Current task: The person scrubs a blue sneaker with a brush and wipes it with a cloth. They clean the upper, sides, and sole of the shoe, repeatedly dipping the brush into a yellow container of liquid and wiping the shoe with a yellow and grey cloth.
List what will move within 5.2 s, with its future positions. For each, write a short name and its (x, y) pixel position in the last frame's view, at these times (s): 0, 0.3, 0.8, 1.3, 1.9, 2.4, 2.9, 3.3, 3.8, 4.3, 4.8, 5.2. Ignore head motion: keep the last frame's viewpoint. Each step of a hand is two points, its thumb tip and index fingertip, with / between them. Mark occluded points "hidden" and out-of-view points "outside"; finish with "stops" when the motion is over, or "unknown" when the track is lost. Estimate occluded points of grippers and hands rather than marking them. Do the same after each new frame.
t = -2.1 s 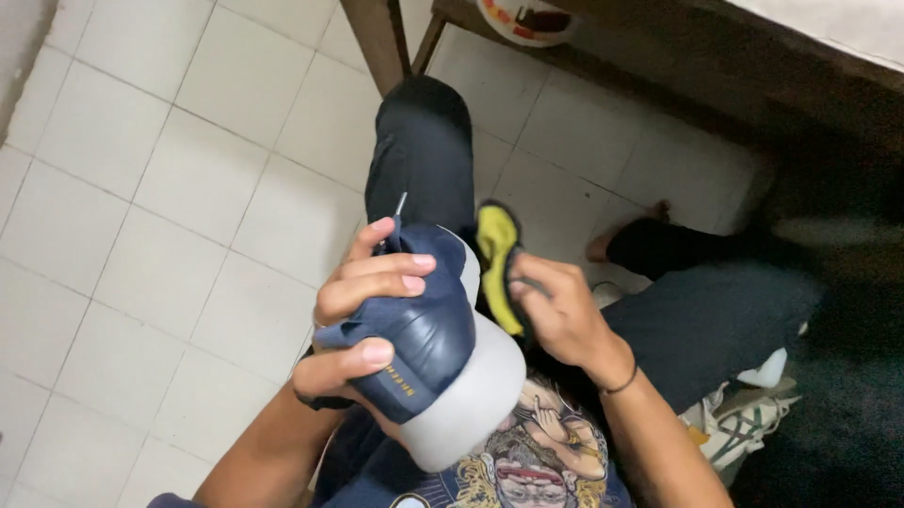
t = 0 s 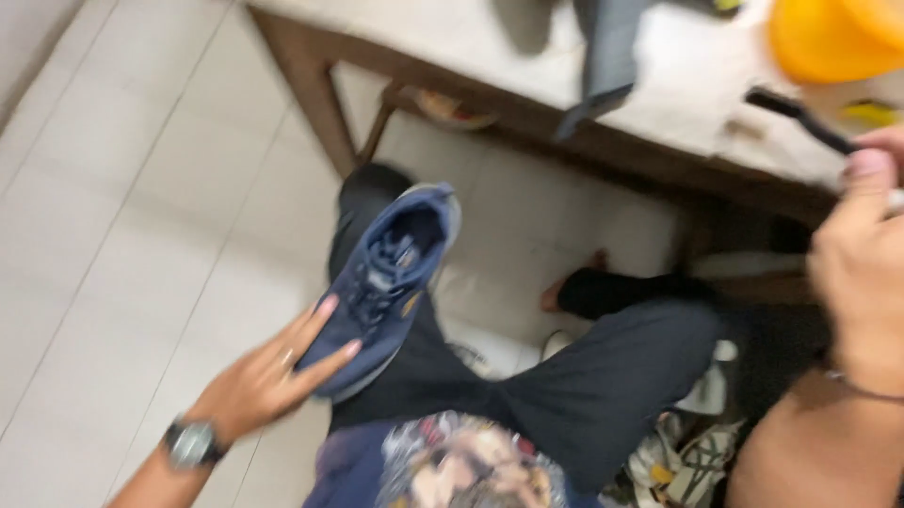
blue sneaker with grey sole: (379, 289) (316, 270) (380, 260) (417, 261) (452, 262) (456, 263) (459, 272) (453, 282) (458, 278) (455, 278) (453, 283) (452, 288)
black scrub brush: hidden outside outside (819, 391) (617, 313) (589, 340) (632, 312) (632, 323) (609, 351) (597, 348) (592, 341) (581, 360)
left hand: (274, 360)/(355, 343) (300, 353)/(274, 286) (409, 316)/(418, 213) (504, 301)/(495, 203) (545, 333)/(547, 245) (538, 342)/(541, 256) (550, 361)/(545, 275) (529, 355)/(547, 285) (538, 358)/(550, 285) (529, 374)/(537, 294) (521, 387)/(533, 306) (514, 388)/(529, 308)

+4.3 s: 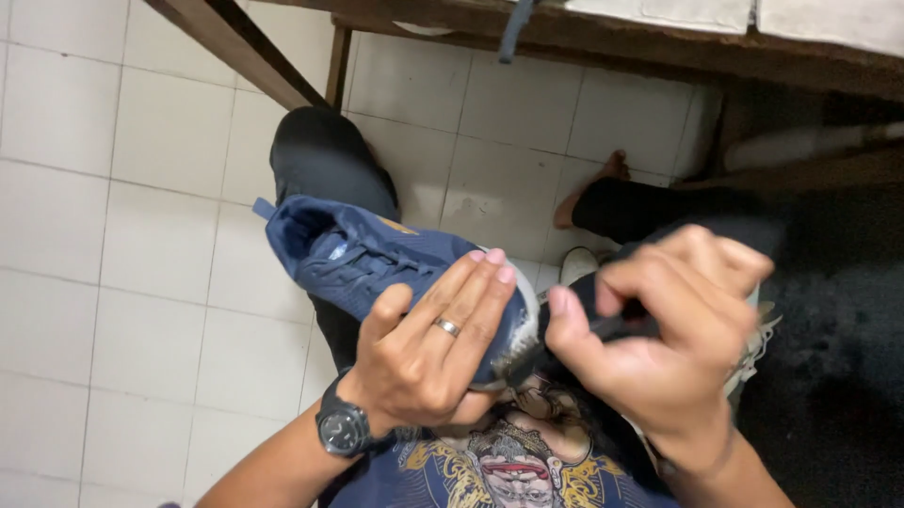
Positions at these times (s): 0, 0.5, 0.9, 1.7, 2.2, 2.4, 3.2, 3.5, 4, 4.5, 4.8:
blue sneaker with grey sole: (395, 278) (393, 285) (391, 294) (391, 287) (395, 283) (398, 281) (403, 269) (404, 268) (401, 272) (395, 295) (393, 312)
black scrub brush: (586, 333) (581, 321) (567, 353) (609, 308) (621, 292) (619, 297) (599, 348) (601, 329) (635, 284) (625, 295) (604, 316)
left hand: (497, 390)/(506, 275) (487, 410)/(503, 290) (476, 417)/(497, 295) (497, 385)/(515, 284) (516, 369)/(524, 275) (511, 359)/(531, 275) (505, 342)/(530, 246) (520, 341)/(529, 249) (514, 346)/(520, 248) (503, 410)/(509, 279) (480, 447)/(486, 314)
right hand: (573, 265)/(615, 302) (566, 263)/(607, 293) (544, 279)/(588, 306) (589, 259)/(632, 308) (604, 265)/(646, 315) (591, 253)/(647, 302) (591, 279)/(633, 325) (612, 263)/(649, 302) (625, 228)/(659, 275) (600, 246)/(638, 292) (572, 278)/(609, 310)

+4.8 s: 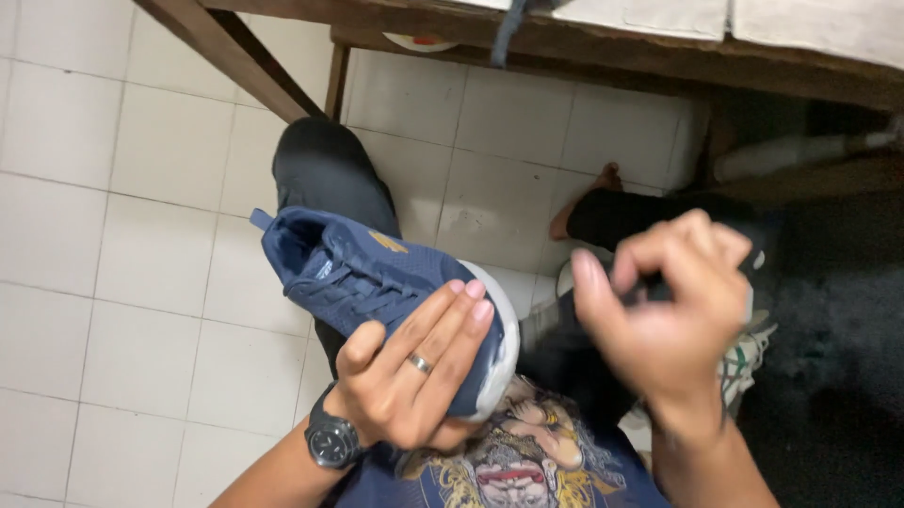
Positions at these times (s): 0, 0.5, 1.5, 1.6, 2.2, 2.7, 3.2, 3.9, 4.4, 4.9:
blue sneaker with grey sole: (393, 301) (372, 317) (374, 328) (373, 315) (385, 312) (386, 285) (374, 278) (374, 279) (378, 270) (392, 256)
black scrub brush: (600, 308) (547, 289) (515, 314) (512, 298) (529, 366) (518, 345) (524, 333) (560, 304) (583, 272) (601, 277)
left hand: (478, 433)/(485, 305) (405, 471)/(452, 348) (408, 469)/(454, 360) (409, 464)/(452, 357) (443, 435)/(470, 324) (468, 402)/(474, 271) (462, 380)/(466, 258) (461, 349)/(474, 244) (478, 314)/(479, 224) (503, 304)/(506, 218)
right hand: (569, 270)/(606, 302) (514, 261)/(551, 283) (463, 307)/(509, 307) (466, 288)/(509, 293) (501, 305)/(544, 315) (537, 275)/(570, 306) (550, 259)/(579, 296) (562, 249)/(596, 286) (581, 233)/(608, 276) (616, 233)/(637, 283)

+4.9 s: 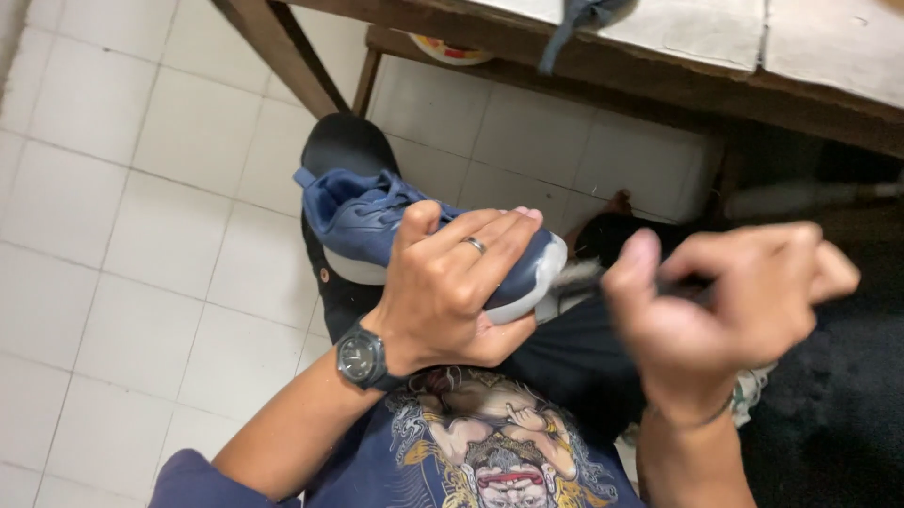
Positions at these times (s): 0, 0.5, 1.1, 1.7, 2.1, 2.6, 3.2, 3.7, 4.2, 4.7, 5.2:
blue sneaker with grey sole: (424, 247) (432, 251) (437, 248) (439, 249) (441, 251) (355, 252) (339, 254) (329, 229) (340, 265) (329, 319) (257, 359)
yellow and grey cloth: (588, 14) (588, 14) (588, 14) (588, 14) (588, 14) (588, 14) outside (421, 264) (493, 284) (497, 265) (621, 194)
black scrub brush: (621, 282) (597, 319) (633, 280) (647, 266) (627, 283) (854, 10) (836, 7) (800, 2) stops
left hand: (525, 301)/(536, 219) (528, 304)/(547, 221) (535, 312)/(553, 231) (545, 313)/(557, 237) (544, 321)/(556, 242) (422, 303)/(405, 210) (433, 287)/(400, 197) (467, 342)/(453, 296) (414, 369)/(418, 304) (369, 446)/(397, 328) (224, 400)/(247, 286)
right hand: (640, 241)/(656, 289) (618, 247)/(646, 291) (621, 242)/(650, 283) (642, 222)/(682, 258) (631, 231)/(659, 265) (886, 54)/(862, 30) outside (463, 306)/(426, 278) (481, 340)/(474, 283) (494, 266)/(494, 256) (709, 169)/(700, 129)

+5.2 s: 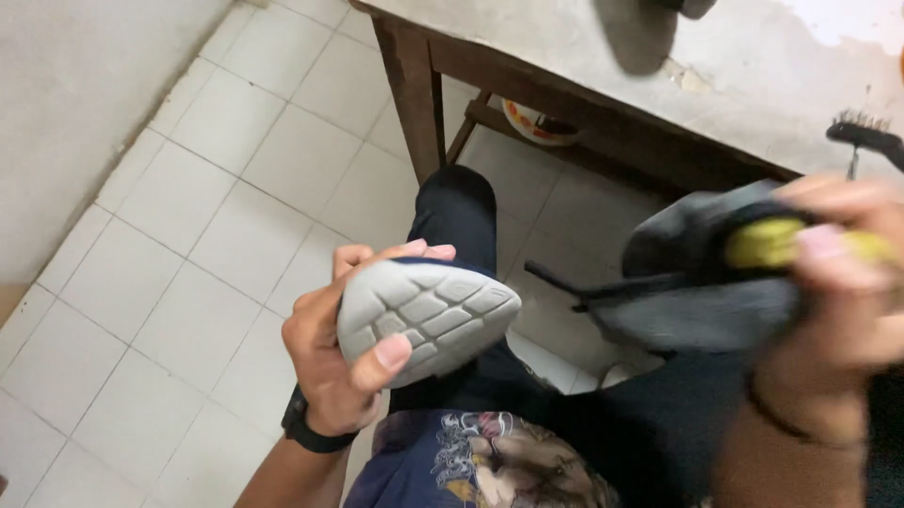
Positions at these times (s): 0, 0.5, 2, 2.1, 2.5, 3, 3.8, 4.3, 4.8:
blue sneaker with grey sole: (427, 319) (502, 355) (593, 344) (592, 336) (593, 329) (599, 342) (599, 355) stops
yellow and grey cloth: (713, 268) (665, 73) (665, 73) (665, 73) hidden hidden hidden hidden hidden
black scrub brush: (869, 138) outside hidden hidden (668, 276) (709, 238) (704, 231) (710, 219) (703, 226)
left hand: (409, 339)/(423, 266) (483, 260)/(517, 224) (608, 238)/(652, 258) (605, 230)/(648, 249) (612, 233)/(649, 273) (620, 244)/(647, 286) (627, 257)/(646, 296) (629, 261)/(652, 294) (625, 256)/(649, 286)
right hand: (806, 255)/(798, 224) outside unknown

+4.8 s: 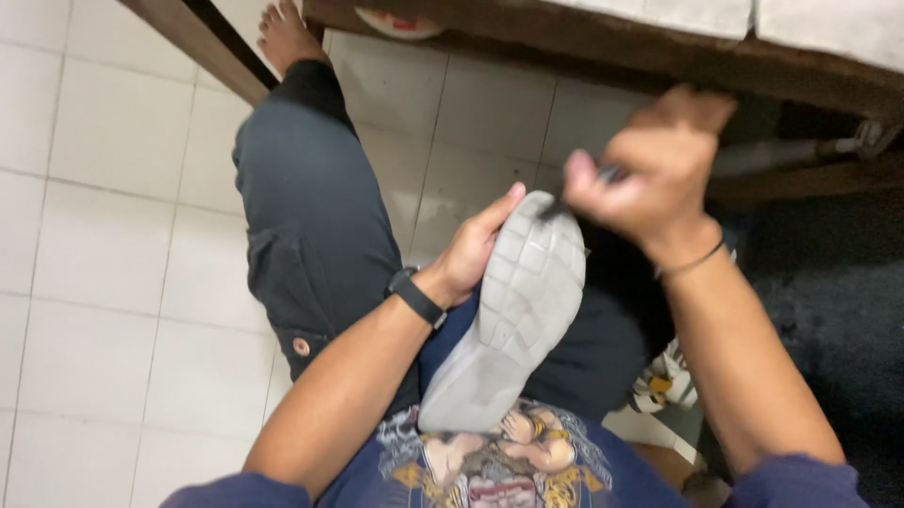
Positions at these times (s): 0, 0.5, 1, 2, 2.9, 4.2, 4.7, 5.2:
blue sneaker with grey sole: (511, 315) (505, 316) (504, 313) (519, 316) (535, 351) (528, 358) (526, 365) (517, 359)
black scrub brush: (586, 186) (585, 226) (568, 261) (559, 251) (585, 278) (602, 265) (606, 262) (601, 252)
left hand: (520, 188)/(553, 218) (508, 187)/(541, 226) (500, 181)/(537, 202) (466, 228)/(533, 204) (489, 280)/(551, 255) (475, 288)/(544, 257) (471, 293)/(542, 260) (461, 292)/(528, 255)
right hand: (563, 174)/(601, 202) (572, 204)/(609, 228) (560, 221)/(606, 245) (563, 200)/(591, 255) (599, 208)/(632, 265) (593, 218)/(635, 278) stops

